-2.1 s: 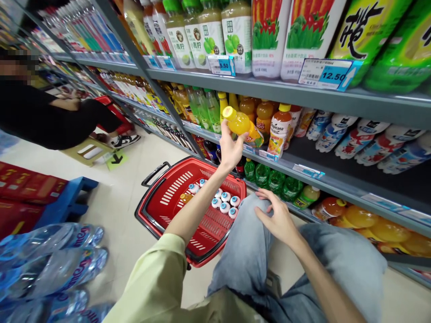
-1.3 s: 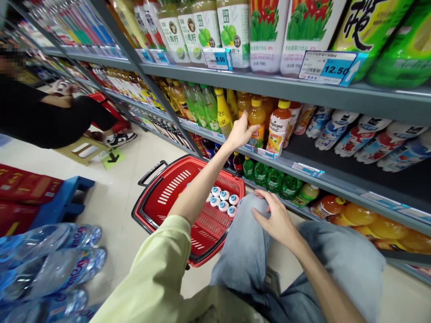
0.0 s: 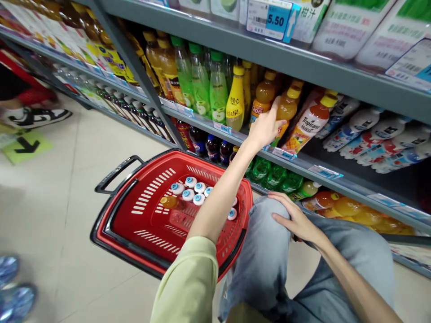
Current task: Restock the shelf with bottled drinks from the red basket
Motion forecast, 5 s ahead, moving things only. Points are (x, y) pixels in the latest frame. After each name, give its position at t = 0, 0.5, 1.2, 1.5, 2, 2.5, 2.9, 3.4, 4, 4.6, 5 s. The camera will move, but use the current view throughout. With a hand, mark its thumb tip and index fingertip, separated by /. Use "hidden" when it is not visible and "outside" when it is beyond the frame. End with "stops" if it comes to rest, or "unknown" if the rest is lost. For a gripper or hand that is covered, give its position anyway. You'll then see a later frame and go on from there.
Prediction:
orange Qoo juice bottle: (169, 202) (169, 202) (169, 202) (169, 202) (180, 207) (189, 214) (202, 223) (229, 211) (302, 223) (343, 192) (323, 189)
left hand: (283, 121)/(280, 97) (281, 121)/(280, 95) (230, 150)/(231, 140) (178, 178)/(176, 174) (182, 206)/(177, 203) (180, 218)/(185, 214) (188, 226)/(196, 223) (205, 220)/(214, 224) (300, 243)/(316, 273) (369, 171)/(347, 167) (314, 170)/(324, 177)
right hand: (273, 215)/(268, 198) (274, 215)/(269, 198) (275, 216)/(269, 199) (276, 217)/(270, 198) (275, 216)/(270, 198) (273, 215)/(269, 195) (275, 216)/(272, 195) (276, 218)/(273, 195) (287, 219)/(292, 191) (303, 213)/(312, 197) (310, 214)/(311, 198)

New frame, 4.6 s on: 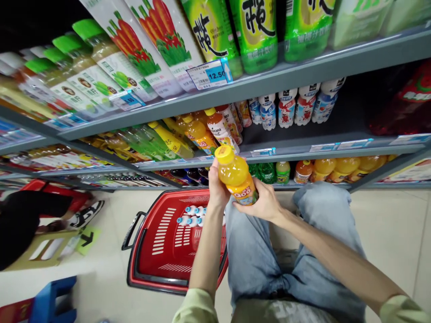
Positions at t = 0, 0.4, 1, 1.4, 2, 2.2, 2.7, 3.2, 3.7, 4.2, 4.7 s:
orange Qoo juice bottle: (237, 177) (241, 176) (238, 175) (236, 178) (240, 176) (235, 181) (236, 183) (235, 185) (220, 188) (227, 188) (215, 204)
left hand: (211, 164)/(232, 157) (231, 165)/(250, 163) (229, 170)/(240, 159) (224, 171)/(238, 161) unknown
right hand: (235, 203)/(243, 185) (240, 201)/(246, 186) (239, 203)/(253, 178) (241, 202)/(251, 178) (254, 187)/(245, 187) (254, 185)/(242, 192) (252, 185)/(241, 196) (247, 189)/(240, 191) (233, 204)/(236, 192) (249, 188)/(238, 203) (236, 210)/(230, 203)

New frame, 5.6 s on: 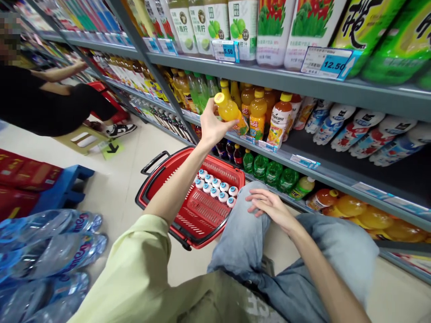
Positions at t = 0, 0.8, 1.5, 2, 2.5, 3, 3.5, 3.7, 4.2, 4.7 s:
orange Qoo juice bottle: (232, 114) (240, 110) stops
left hand: (239, 121)/(223, 103) (247, 115)/(236, 101) (246, 113)/(238, 100) (244, 112)/(237, 99) (241, 115)/(235, 97) (221, 122)/(222, 112) (220, 192)/(225, 188) (231, 210)/(235, 204) (236, 207)/(236, 199) (229, 191)/(231, 190)
right hand: (252, 200)/(249, 193) (249, 203)/(245, 197) stops

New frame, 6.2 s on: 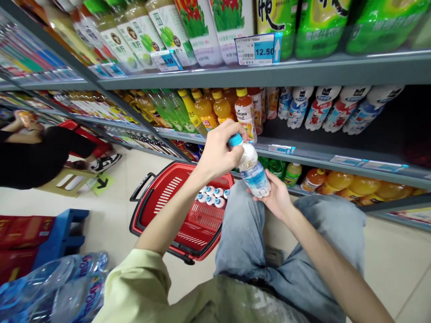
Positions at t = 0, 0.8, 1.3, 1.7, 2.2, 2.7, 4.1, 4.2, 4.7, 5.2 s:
white drink bottle with blue cap: (252, 168) (253, 172) (253, 173) (253, 168) (263, 146) (268, 127) (282, 114) (283, 113) (283, 110) (284, 109)
left hand: (237, 150)/(245, 144) (239, 141)/(248, 138) (244, 140)/(246, 138) (253, 136)/(249, 139) (256, 132)/(251, 129) (261, 114)/(255, 108) (286, 116)/(287, 88) (286, 114)/(288, 88) (284, 110)/(288, 82) (286, 111)/(285, 83)
right hand: (263, 170)/(253, 175) (265, 170)/(236, 195) (264, 171)/(238, 196) (266, 167)/(248, 181) (262, 175)/(256, 176) (257, 177)/(253, 180) (254, 178)/(251, 181) stops

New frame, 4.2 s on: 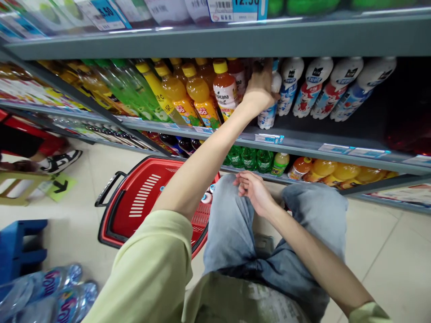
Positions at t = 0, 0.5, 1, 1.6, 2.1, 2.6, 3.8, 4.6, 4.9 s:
white drink bottle with blue cap: (195, 197) (195, 197) (195, 197) (195, 197) (195, 197) (195, 197) (189, 197) (195, 180) (215, 179)
left hand: (274, 100)/(276, 69) (272, 96)/(275, 62) (273, 97)/(272, 62) (250, 139)/(254, 110) (155, 199)/(154, 197) (174, 194)/(174, 194) (187, 199)/(177, 199) (151, 162)/(164, 159) (187, 141)/(192, 149)
right hand: (240, 174)/(238, 177) (239, 173)/(238, 176) (239, 173)/(238, 176) (241, 171)/(239, 174) (231, 177)/(233, 182) (229, 179)/(233, 182) (228, 179)/(229, 184) (236, 171)/(224, 189) (239, 178)/(223, 193)

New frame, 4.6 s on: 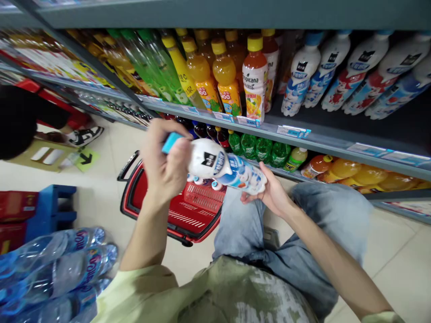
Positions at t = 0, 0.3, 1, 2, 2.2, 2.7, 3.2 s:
white drink bottle with blue cap: (219, 165) (236, 167) (240, 179) (258, 163) (256, 164) (251, 146) (272, 125)
left hand: (186, 141)/(194, 140) (215, 124)/(217, 133) (212, 130)/(216, 144) (253, 129)/(243, 139) (262, 134)/(235, 142) (263, 124)/(236, 133) (283, 103)/(252, 111)
right hand: (258, 161)/(242, 178) (260, 169)/(241, 182) (254, 197)/(250, 209) (277, 174)/(269, 176) (275, 174)/(267, 173) (276, 162)/(272, 160) (267, 162)/(265, 161)

